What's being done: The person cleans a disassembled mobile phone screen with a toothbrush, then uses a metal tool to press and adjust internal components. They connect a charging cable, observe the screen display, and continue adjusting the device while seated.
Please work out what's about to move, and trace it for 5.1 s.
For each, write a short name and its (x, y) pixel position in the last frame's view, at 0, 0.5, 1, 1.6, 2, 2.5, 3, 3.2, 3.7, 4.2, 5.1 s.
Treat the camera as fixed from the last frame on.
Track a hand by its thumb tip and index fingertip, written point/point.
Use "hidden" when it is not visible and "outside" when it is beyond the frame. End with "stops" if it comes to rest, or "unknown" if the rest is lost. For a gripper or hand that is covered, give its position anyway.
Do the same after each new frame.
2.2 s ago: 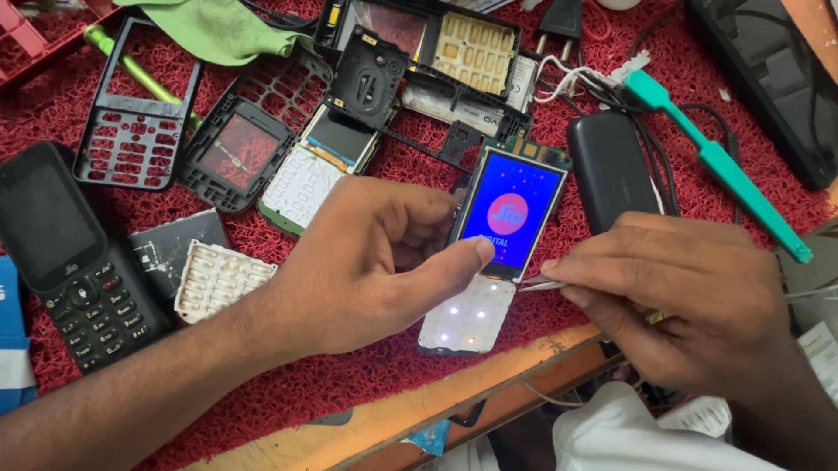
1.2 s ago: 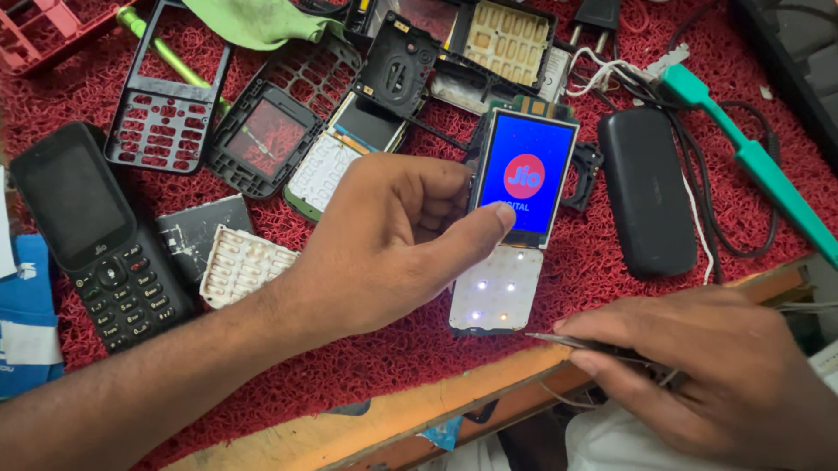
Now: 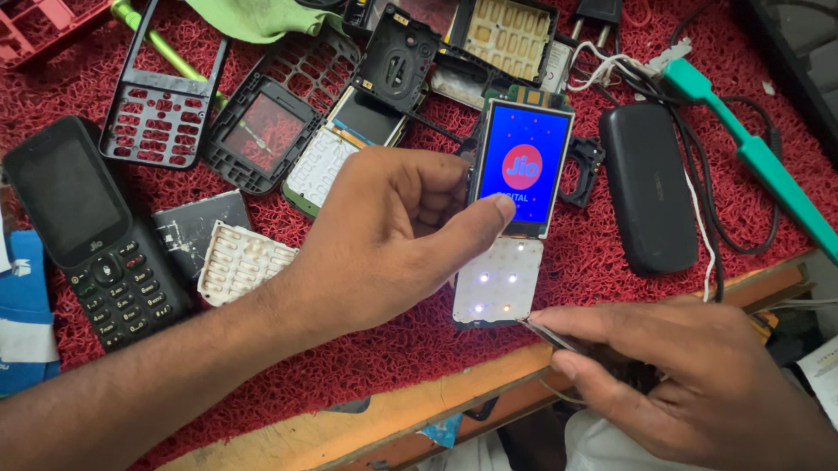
bare phone board with screen and white keypad: (512, 212) (515, 209) (513, 203) (506, 189) stops
metal tweezers: (576, 349) (550, 356) (515, 338) (517, 329) (518, 323) (520, 318) (531, 313) (591, 347) (542, 340) (521, 329) (565, 298)
left hand: (501, 213)/(497, 237) (508, 214)/(500, 235) (507, 203)/(498, 228) (497, 189)/(511, 202) (495, 187)/(506, 204) (496, 183)/(505, 202) (493, 183)/(503, 201) (496, 183)/(503, 204) (497, 191)/(505, 206) (493, 191)/(498, 212) (499, 192)/(495, 218)
right hand: (565, 369)/(544, 322) (537, 377)/(518, 338) (515, 363)/(512, 307) (511, 344)/(517, 290) (518, 342)/(531, 293) (524, 337)/(538, 284) (534, 333)/(545, 276) (529, 350)/(540, 279) (480, 316)/(497, 293) (487, 309)/(505, 291) (523, 283)/(532, 281)

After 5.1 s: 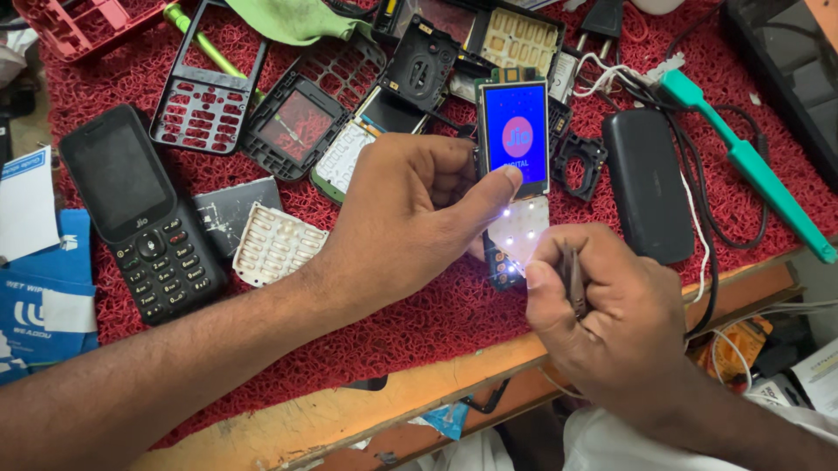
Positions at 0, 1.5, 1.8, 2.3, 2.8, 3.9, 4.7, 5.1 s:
bare phone board with screen and white keypad: (516, 181) (514, 180) (520, 176) (531, 176) (552, 201) (587, 213) (616, 317) (617, 307)
metal tweezers: (574, 281) (574, 345) (632, 201) (569, 171) stops
left hand: (513, 181)/(508, 207) (510, 175)/(515, 202) (514, 174)/(530, 186) (521, 191)/(543, 185) (532, 226)/(516, 232) (542, 256)/(540, 218) (532, 314)/(593, 252) (539, 303)/(589, 243)
right hand: (532, 270)/(541, 269) (540, 312)/(518, 293) (599, 210)/(623, 137) (571, 257)/(553, 214) (567, 263)/(544, 208) (567, 259)/(567, 209) (654, 297)/(602, 231) (664, 294)/(603, 226)

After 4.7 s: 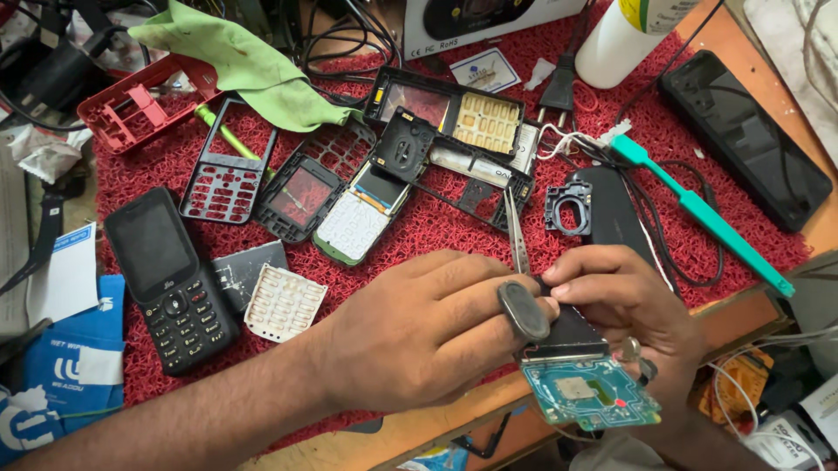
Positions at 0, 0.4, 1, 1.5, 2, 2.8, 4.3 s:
bare phone board with screen and white keypad: (576, 364) (576, 355) (574, 348) (572, 339) (572, 334) (572, 335) (587, 326)
black phone battery: (566, 330) (566, 322) (564, 307) (560, 295) (560, 290) (562, 292) (543, 277)
left hand: (504, 364)/(545, 309) (510, 354)/(541, 301) (502, 342)/(541, 298) (501, 331)/(539, 288) (505, 322)/(534, 279) (498, 328)/(531, 280) (508, 308)/(517, 248)
right hand: (605, 345)/(565, 287) (613, 342)/(567, 282) (607, 346)/(622, 291) (593, 349)/(645, 305) (586, 343)/(630, 287) (583, 348)/(638, 282) (602, 339)/(613, 291)

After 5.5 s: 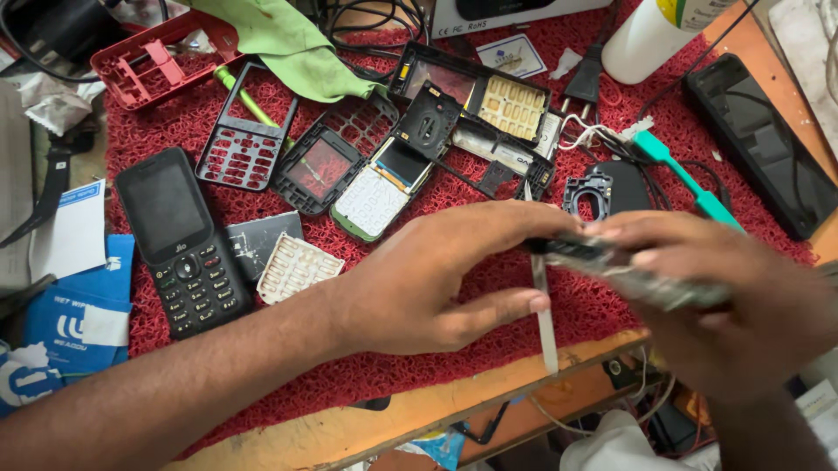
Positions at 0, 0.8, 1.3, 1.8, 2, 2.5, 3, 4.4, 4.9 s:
bare phone board with screen and white keypad: (628, 272) (618, 271) (589, 277) (595, 280) (597, 282) (595, 280) (584, 245) hidden hidden
black phone battery: (576, 249) (587, 279) (557, 278) (554, 283) (550, 296) (549, 289) (539, 202) (493, 200) (493, 200)
left hand: (544, 317)/(572, 225) (559, 321)/(607, 233) (559, 322)/(611, 215) (542, 403)/(608, 216) (532, 401)/(607, 223) (535, 386)/(613, 217) (517, 220)/(549, 184) outside unknown
right hand: (624, 280)/(652, 252) (652, 261)/(646, 238) (627, 266)/(607, 208) (632, 263)/(599, 209) (636, 266)/(599, 211) (628, 273)/(606, 210) (649, 250)/(642, 218) outside (625, 398)/(605, 387)

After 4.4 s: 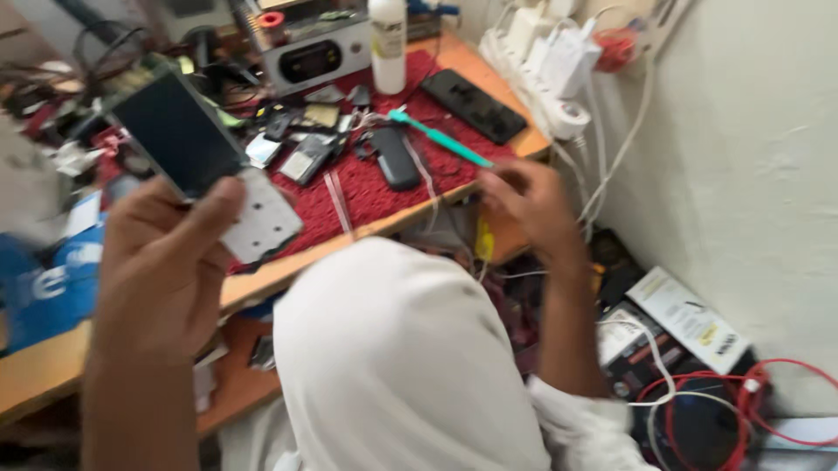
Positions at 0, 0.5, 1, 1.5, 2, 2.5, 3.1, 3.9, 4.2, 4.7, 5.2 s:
bare phone board with screen and white keypad: (196, 164) (106, 300) (176, 334) (199, 333) (188, 324) (173, 342) (169, 342) (163, 348) (161, 351) (158, 350) (152, 351)
white charging cable: hidden (457, 286) (507, 338) (495, 321) (515, 321) (437, 392) (302, 389) (309, 376) (308, 373) (312, 368) (306, 374)
left hand: (227, 188)/(236, 193) (82, 285)/(116, 222) (204, 350)/(229, 315) (200, 354)/(231, 319) (171, 338)/(218, 293) (143, 351)/(195, 303) (146, 351)/(188, 302) (145, 360)/(182, 308) (146, 362)/(184, 310) (154, 364)/(187, 314) (153, 365)/(181, 316)
right hand: (485, 182)/(483, 186) (448, 290)/(444, 294) (500, 343)/(483, 350) (521, 309)/(521, 347) (505, 369)/(507, 359) (466, 374)/(464, 343) (305, 412)/(304, 390) (314, 393)/(313, 373) (314, 391)/(313, 374) (315, 383)/(313, 369) (308, 391)/(309, 376)

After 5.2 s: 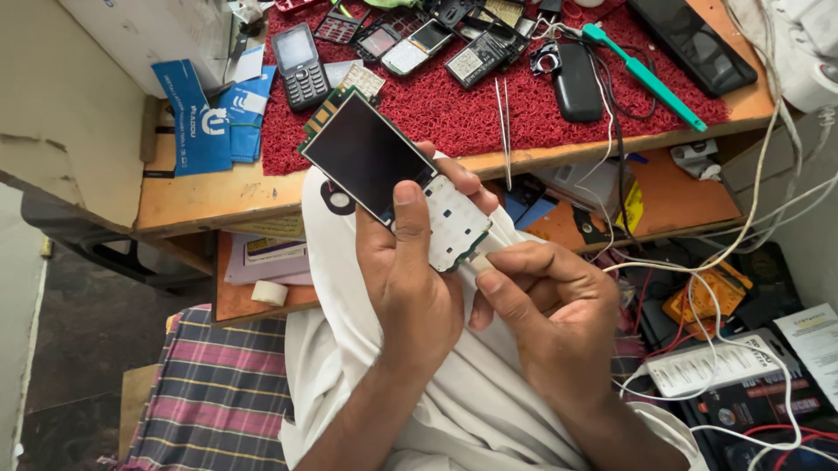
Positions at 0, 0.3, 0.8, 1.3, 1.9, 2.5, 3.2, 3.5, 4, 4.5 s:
bare phone board with screen and white keypad: (395, 181) (402, 178) (429, 187) (495, 213) (513, 236) (476, 244) (492, 236) (488, 233) (487, 238) (486, 241)
white charging cable: (482, 266) (480, 267) (500, 295) (526, 316) (545, 336) (514, 346) (528, 383) (520, 387) (504, 394) (491, 394)
left hand: (400, 192)/(422, 158) (403, 190)/(434, 159) (423, 199)/(464, 172) (502, 232)/(521, 196) (483, 281)/(472, 193) (427, 246)/(423, 198) (452, 251)/(440, 223) (453, 248)/(434, 227) (458, 245)/(430, 232) (456, 255)/(428, 229)
right hand: (490, 281)/(491, 267) (488, 281)/(487, 266) (498, 278)/(490, 243) (533, 253)/(492, 217) (556, 257)/(497, 242) (514, 269)/(463, 259) (526, 251)/(506, 277) (522, 245)/(507, 282) (516, 251)/(509, 287) (510, 272)/(513, 295)

